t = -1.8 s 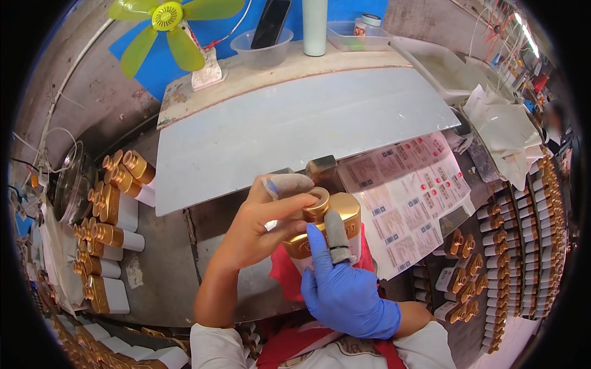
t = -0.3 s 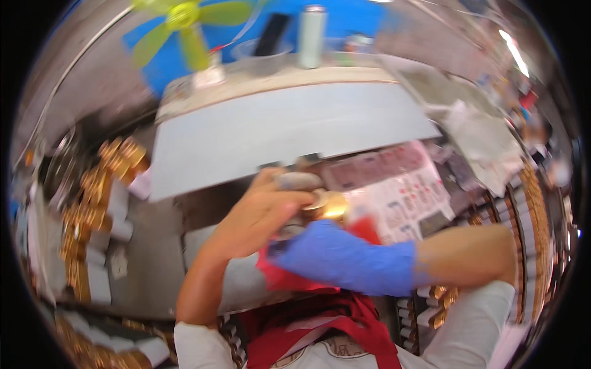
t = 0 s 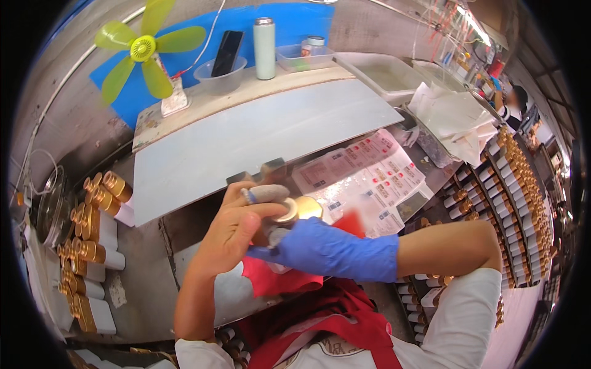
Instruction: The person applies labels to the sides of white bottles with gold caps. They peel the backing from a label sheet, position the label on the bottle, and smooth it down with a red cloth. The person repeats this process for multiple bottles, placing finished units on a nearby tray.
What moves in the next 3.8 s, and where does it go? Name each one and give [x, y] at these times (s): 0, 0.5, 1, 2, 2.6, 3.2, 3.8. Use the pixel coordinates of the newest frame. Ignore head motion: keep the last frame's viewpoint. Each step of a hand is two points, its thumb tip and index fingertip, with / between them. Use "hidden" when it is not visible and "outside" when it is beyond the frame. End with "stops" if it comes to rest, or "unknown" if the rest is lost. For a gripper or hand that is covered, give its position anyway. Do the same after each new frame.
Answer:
white bottle with gold top: [294, 224] [286, 234] [305, 234] [470, 210] [451, 231] hidden hidden
red plastic scraper: [349, 224] hidden hidden [481, 233] [453, 240] [445, 241] [428, 244]
left hand: [258, 216]/[282, 212] [260, 225]/[282, 212] [264, 248]/[278, 225] [258, 205]/[253, 180] [227, 191]/[222, 184] [188, 242]/[190, 237] [105, 192]/[93, 188]
right hand: [278, 252]/[247, 247] [321, 253]/[283, 258] [311, 246]/[292, 195] [478, 203]/[478, 198] [458, 228]/[459, 228] [445, 214]/[445, 218] [426, 216]/[426, 237]

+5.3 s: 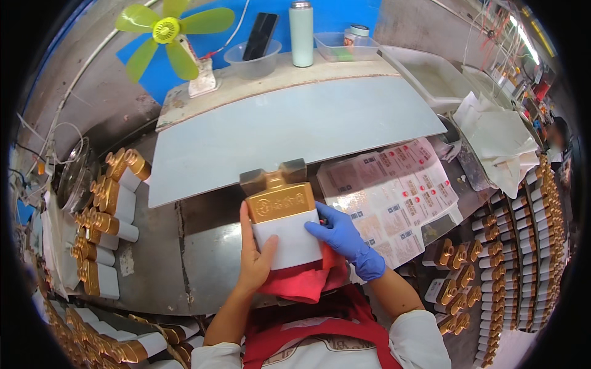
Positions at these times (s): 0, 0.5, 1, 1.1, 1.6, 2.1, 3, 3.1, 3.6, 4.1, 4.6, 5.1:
red plastic scraper: [330, 258] [432, 241] [388, 283] [398, 288] [400, 301] [349, 263] [330, 250] [330, 249] [330, 252] stops
clear label with barcode: [403, 247] [403, 247] [407, 246] [412, 244] [404, 264] [300, 242] [297, 238] stops
left hand: [276, 238]/[246, 204] [269, 230]/[240, 202] [269, 227]/[243, 198] [270, 226]/[243, 197] [256, 237]/[244, 213] [282, 248]/[281, 244] [278, 235]/[268, 237] [276, 234]/[267, 236] [279, 240]/[265, 213] [289, 246]/[282, 216] [277, 229]/[245, 199] [275, 219]/[243, 197]
right hand: [306, 225]/[309, 201] [434, 213]/[431, 203] [407, 257]/[404, 256] [416, 262]/[414, 262] [396, 274]/[398, 271] [320, 234]/[322, 228] [309, 220]/[313, 216] [309, 219]/[314, 215] [310, 244]/[329, 200] [307, 243]/[319, 206] [305, 229]/[320, 198] [303, 224]/[314, 201]

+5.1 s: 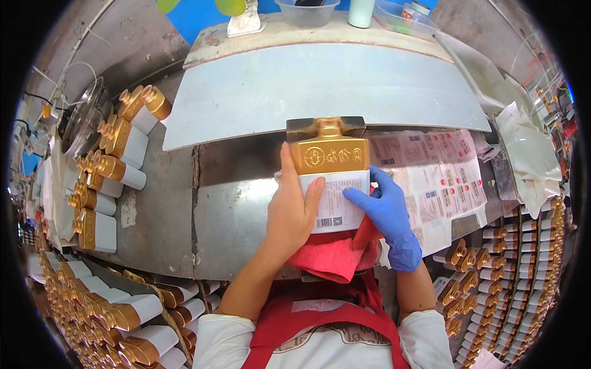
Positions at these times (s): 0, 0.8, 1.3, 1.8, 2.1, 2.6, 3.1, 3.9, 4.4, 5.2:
red plastic scraper: [367, 232] [366, 235] [379, 228] [364, 242] [369, 238] [368, 234] [368, 235] [424, 203] [398, 204] [340, 197]
left hand: [320, 181]/[282, 149] [337, 164]/[329, 121] [314, 165]/[295, 123] [319, 209]/[288, 163] [326, 208]/[287, 163] [311, 190]/[283, 154] [311, 188]/[285, 153] [286, 184]/[279, 157] [312, 193]/[286, 157] [305, 183]/[285, 151]
right hand: [347, 191]/[359, 168] [345, 196]/[349, 174] [368, 184]/[361, 174] [348, 204]/[358, 174] [351, 199]/[355, 175] [353, 191]/[354, 175] [352, 194]/[352, 176] [435, 198]/[436, 182] [399, 203]/[416, 183] [343, 206]/[353, 188]

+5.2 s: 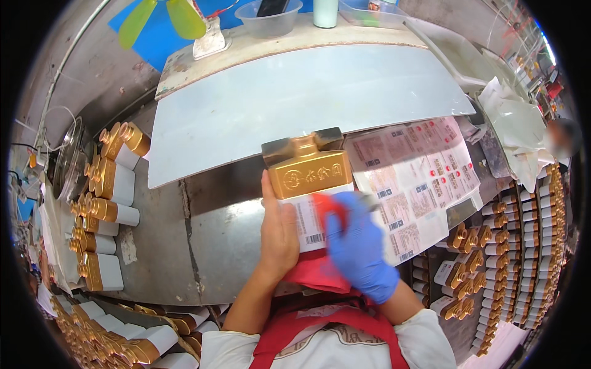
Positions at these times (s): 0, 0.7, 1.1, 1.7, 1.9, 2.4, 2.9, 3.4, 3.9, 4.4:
white bottle with gold top: [314, 198] [319, 199] [320, 198] [339, 207] [346, 201] [355, 213] [311, 197] [304, 199] [303, 201] [314, 200]
red plastic scraper: [328, 211] [324, 266] [338, 265] [396, 217] [381, 234] [393, 250] [368, 226] [455, 243] [474, 202] [487, 193]
clear label with red logo: hidden hidden hidden hidden hidden hidden hidden [472, 176] [464, 176] [492, 164]
left hand: [290, 205]/[265, 174] [263, 218]/[261, 188] [320, 246]/[277, 200] [328, 249]/[343, 225] [338, 244]/[346, 214] [345, 251]/[336, 216] [310, 247]/[311, 226] [298, 245]/[281, 219] [292, 249]/[278, 223] [319, 251]/[288, 220]
right hand: [332, 220]/[339, 201] [344, 275]/[330, 272] [358, 272]/[352, 273] [405, 202]/[402, 195] [376, 204]/[383, 179] [387, 222]/[388, 189] [357, 196]/[351, 176] [462, 215]/[457, 219] [469, 182]/[471, 182] [496, 168]/[497, 173]

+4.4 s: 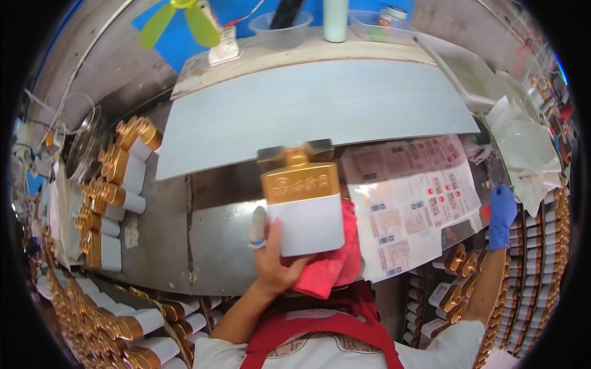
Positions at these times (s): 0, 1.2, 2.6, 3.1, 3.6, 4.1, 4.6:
red plastic scraper: [486, 213] [361, 249] [344, 256] [340, 251] [362, 251] [346, 258] [343, 252]
clear label with red logo: [492, 183] [305, 228] stops
left hand: [306, 254]/[277, 221] [290, 224]/[263, 189] [296, 225]/[262, 181] [297, 213]/[261, 173] [289, 209]/[257, 172] stops
right hand: [497, 188]/[498, 192] [346, 217]/[357, 193] [326, 226]/[338, 200] [322, 216]/[328, 198] [343, 211]/[340, 195] [326, 227]/[338, 201] [325, 213]/[332, 190]

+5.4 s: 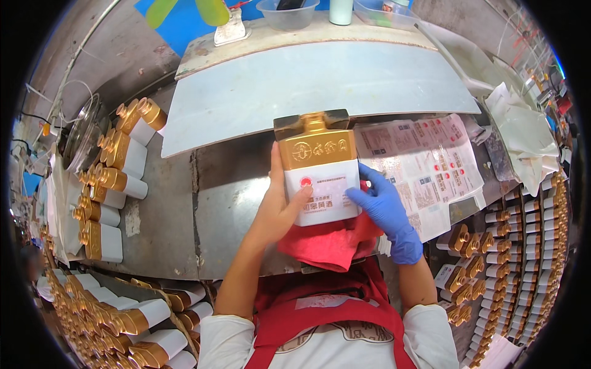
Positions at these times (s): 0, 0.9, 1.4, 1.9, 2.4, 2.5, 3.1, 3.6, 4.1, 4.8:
red plastic scraper: [368, 227] [393, 198] [341, 197] [341, 193] [325, 197] [345, 192] [319, 223] [393, 228] [478, 214] [483, 197]
left hand: [306, 188]/[276, 145] [320, 233]/[281, 167] [326, 228]/[285, 172] [326, 228]/[282, 171] [301, 205]/[307, 176] [299, 205]/[305, 176] [263, 204]/[259, 166] [266, 208]/[260, 168] [253, 201]/[244, 168] [252, 194]/[247, 167]
right hand: [346, 191]/[352, 167] [391, 209]/[407, 175] [345, 209]/[350, 181] [343, 204]/[348, 177] [326, 206]/[332, 181] [344, 197]/[353, 174] [327, 245]/[315, 238] [390, 239]/[394, 221] [479, 190]/[488, 189] [483, 178]/[485, 180]

